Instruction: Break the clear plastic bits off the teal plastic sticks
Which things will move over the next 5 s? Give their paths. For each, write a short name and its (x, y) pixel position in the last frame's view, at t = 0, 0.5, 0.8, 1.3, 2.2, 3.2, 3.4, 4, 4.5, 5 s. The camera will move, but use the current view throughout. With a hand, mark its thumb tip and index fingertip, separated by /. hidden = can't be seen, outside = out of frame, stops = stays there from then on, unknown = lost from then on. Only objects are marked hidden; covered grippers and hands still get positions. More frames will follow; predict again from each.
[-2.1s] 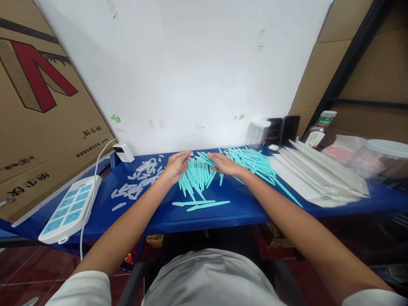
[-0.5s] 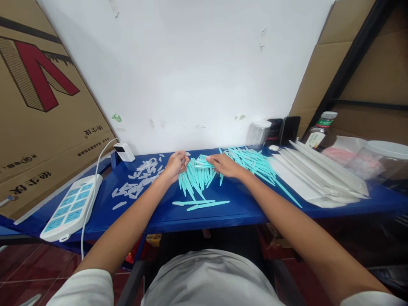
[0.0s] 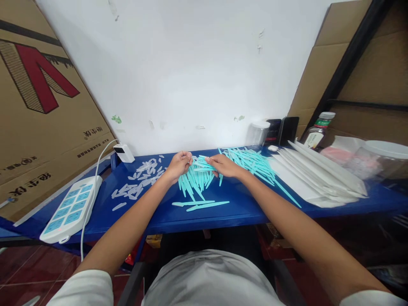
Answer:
left hand: (195, 154)/(191, 157) (198, 156)/(196, 158) (197, 156)/(198, 156) (197, 156)/(198, 158) (201, 164)/(197, 166) (172, 151)/(169, 153) (175, 169)/(171, 167) (177, 172)/(173, 170) (198, 165)/(196, 165) (195, 165)/(195, 161)
right hand: (205, 159)/(215, 171) (207, 155)/(213, 168) (208, 154)/(214, 163) (210, 158)/(213, 161) (206, 163)/(207, 165) (210, 156)/(212, 160) stops

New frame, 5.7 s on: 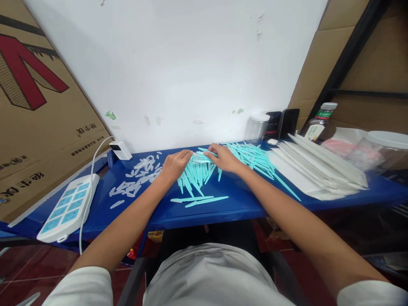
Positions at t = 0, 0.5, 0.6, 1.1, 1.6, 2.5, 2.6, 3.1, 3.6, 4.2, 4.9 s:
left hand: (190, 160)/(194, 158) (195, 163)/(201, 160) (196, 163)/(202, 159) (187, 156)/(195, 153) (190, 153)/(188, 154) (188, 162)/(186, 165) (189, 163)/(186, 166) (193, 165)/(188, 168) (180, 151)/(187, 151) (181, 144)/(180, 154) (189, 151)/(188, 157)
right hand: (205, 153)/(210, 155) (204, 154)/(207, 154) (204, 154)/(207, 154) (207, 148)/(212, 151) (211, 146)/(213, 145) (208, 150)/(210, 148) (207, 152)/(209, 149) (204, 156)/(206, 155) (210, 147)/(211, 149) stops

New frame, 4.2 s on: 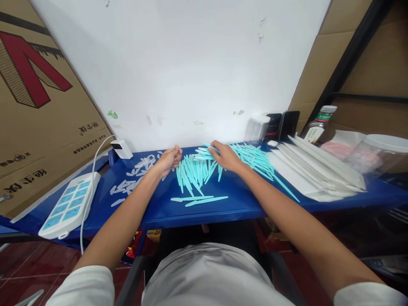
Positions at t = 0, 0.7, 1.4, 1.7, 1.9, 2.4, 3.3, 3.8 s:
bunch of teal plastic sticks: (207, 153) (207, 154) (206, 155) (205, 155) (205, 157) (204, 161) (202, 165) (212, 147)
left hand: (182, 144)/(181, 154) (190, 151)/(189, 157) (190, 154)/(191, 148) (191, 153)/(192, 156) (189, 151)/(191, 155) (191, 153)/(192, 153) (198, 157)/(198, 156) (190, 148)/(190, 160)
right hand: (210, 149)/(212, 152) (209, 149)/(212, 152) (209, 151)/(212, 154) (208, 151)/(211, 154) (207, 153)/(209, 157) (205, 155)/(211, 163) (202, 160)/(211, 167) (215, 138)/(213, 152)

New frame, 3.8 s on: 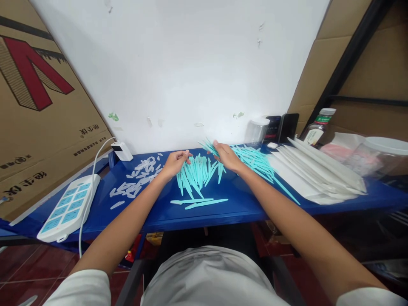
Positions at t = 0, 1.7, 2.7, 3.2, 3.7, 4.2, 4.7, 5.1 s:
bunch of teal plastic sticks: (212, 150) hidden (207, 151) (225, 144) (227, 145) (222, 142) (223, 141) (234, 138)
left hand: (191, 150)/(190, 162) (203, 165)/(207, 164) (200, 163)/(204, 162) (196, 159)/(197, 157) (187, 155)/(187, 156) stops

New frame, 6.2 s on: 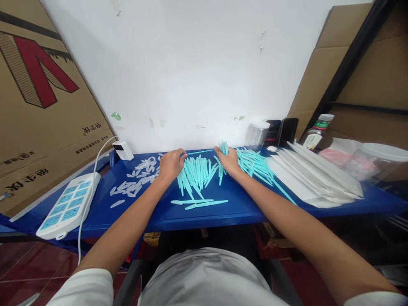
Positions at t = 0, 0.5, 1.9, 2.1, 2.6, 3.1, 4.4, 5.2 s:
bunch of teal plastic sticks: (224, 153) (224, 158) (225, 144) (227, 146) (226, 147) (224, 148) (225, 151) (223, 152)
single teal plastic stick: (199, 152) (198, 152) (193, 143) stops
right hand: (216, 145)/(222, 155) (216, 164)/(226, 164) (219, 142)/(221, 148) (218, 142)/(223, 152) (216, 142)/(219, 151) (214, 145)/(218, 143) (218, 142)/(218, 144) (214, 146)/(218, 145)

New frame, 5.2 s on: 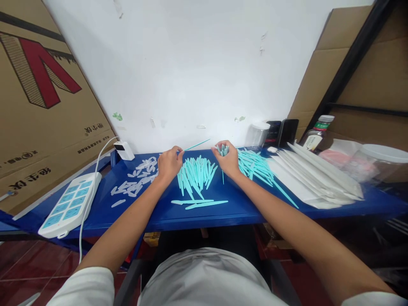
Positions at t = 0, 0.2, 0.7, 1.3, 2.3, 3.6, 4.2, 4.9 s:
right hand: (214, 147)/(218, 146) (218, 142)/(222, 144) (215, 144)/(221, 144) (213, 147)/(220, 147) (218, 141)/(222, 155) (211, 151)/(221, 158) (210, 155)/(218, 160) unknown

